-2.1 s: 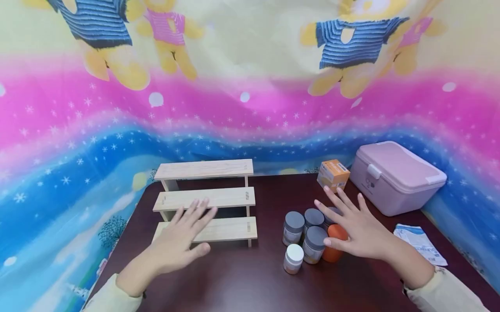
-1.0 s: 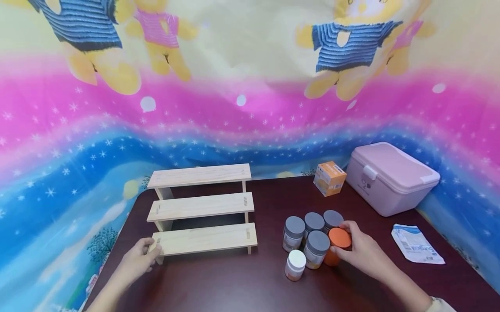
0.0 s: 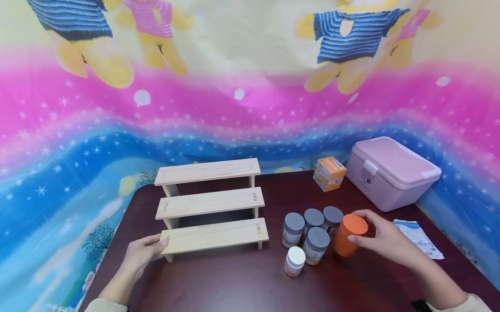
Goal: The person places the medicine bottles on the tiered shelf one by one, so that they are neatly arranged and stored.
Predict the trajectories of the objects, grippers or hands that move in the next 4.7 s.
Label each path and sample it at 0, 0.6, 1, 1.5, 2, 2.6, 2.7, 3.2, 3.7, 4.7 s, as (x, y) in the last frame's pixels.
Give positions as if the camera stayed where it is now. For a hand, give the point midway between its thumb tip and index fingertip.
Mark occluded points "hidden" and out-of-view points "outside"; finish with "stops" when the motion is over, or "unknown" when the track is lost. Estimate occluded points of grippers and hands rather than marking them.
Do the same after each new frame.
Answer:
orange bottle: (349, 235) (333, 194) (300, 165) (263, 149) (257, 149) (254, 151) stops
right hand: (352, 225) (336, 184) (306, 151) (266, 133) (258, 135) (254, 138) (254, 137) (260, 138) (289, 161) (335, 201)

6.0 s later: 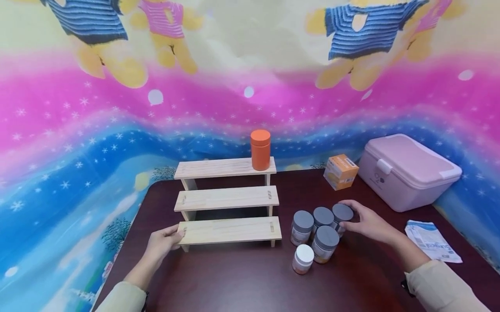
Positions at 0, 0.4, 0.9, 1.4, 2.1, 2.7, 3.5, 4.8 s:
gray-lidded medicine bottle: (341, 218) (344, 215) (345, 201) (337, 187) (270, 177) (225, 164) (221, 152) (218, 148)
right hand: (343, 214) (348, 208) (354, 192) (345, 172) (278, 158) (231, 147) (225, 137) (289, 172)

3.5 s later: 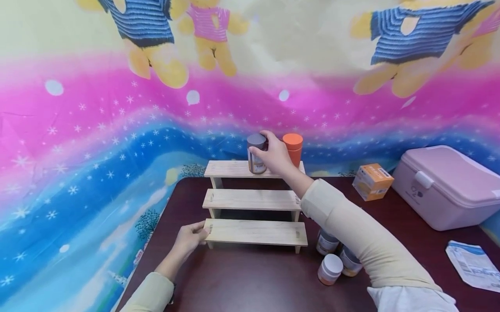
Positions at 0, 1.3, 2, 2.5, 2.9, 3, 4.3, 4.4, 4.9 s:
gray-lidded medicine bottle: (351, 264) (351, 264) (351, 264) (356, 257) (356, 258) (358, 259) (275, 168) (263, 167) (223, 164)
right hand: (257, 139) (324, 179) (357, 243) (360, 250) (360, 252) (362, 251) (278, 154) (266, 153) (224, 151)

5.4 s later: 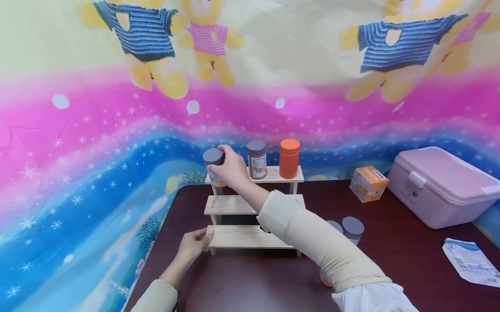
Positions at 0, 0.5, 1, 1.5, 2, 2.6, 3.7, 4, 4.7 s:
gray-lidded medicine bottle: (352, 230) (352, 230) (352, 230) (352, 230) (352, 230) (352, 230) (353, 232) (351, 231) (337, 180)
right hand: (215, 155) (216, 153) (218, 149) (218, 145) (235, 166) (337, 206) (349, 226) (350, 222) (338, 171)

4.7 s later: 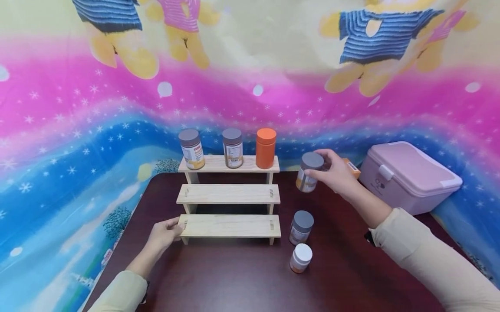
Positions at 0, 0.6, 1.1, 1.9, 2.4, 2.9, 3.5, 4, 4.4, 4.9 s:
gray-lidded medicine bottle: (309, 172) (270, 178) stops
gray-lidded medicine bottle: (301, 228) (301, 228) (301, 228) (301, 228) (303, 229) (303, 228) (298, 214) (266, 211) (228, 199) (224, 185)
wooden three-tier shelf: (229, 194) (229, 193) (229, 194) (229, 194) (228, 194) (229, 194) (229, 193) (228, 193) (216, 194) (215, 194)
right hand: (312, 162) (272, 169) (269, 169) (290, 195) (302, 221) (303, 221) (299, 207) (269, 200) (230, 188) (223, 173)

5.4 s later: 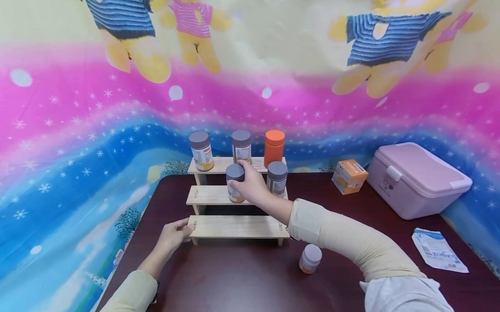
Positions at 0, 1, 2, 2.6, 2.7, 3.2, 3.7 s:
small white-capped bottle: (309, 258) (309, 258) (312, 259) (283, 240) (269, 235) (201, 201) (191, 187)
wooden three-tier shelf: (225, 195) (237, 204) (236, 204) (237, 203) (236, 203) (247, 199) (249, 197)
right hand: (235, 170) (252, 215) (314, 255) (284, 234) (269, 230) (198, 194) (189, 180)

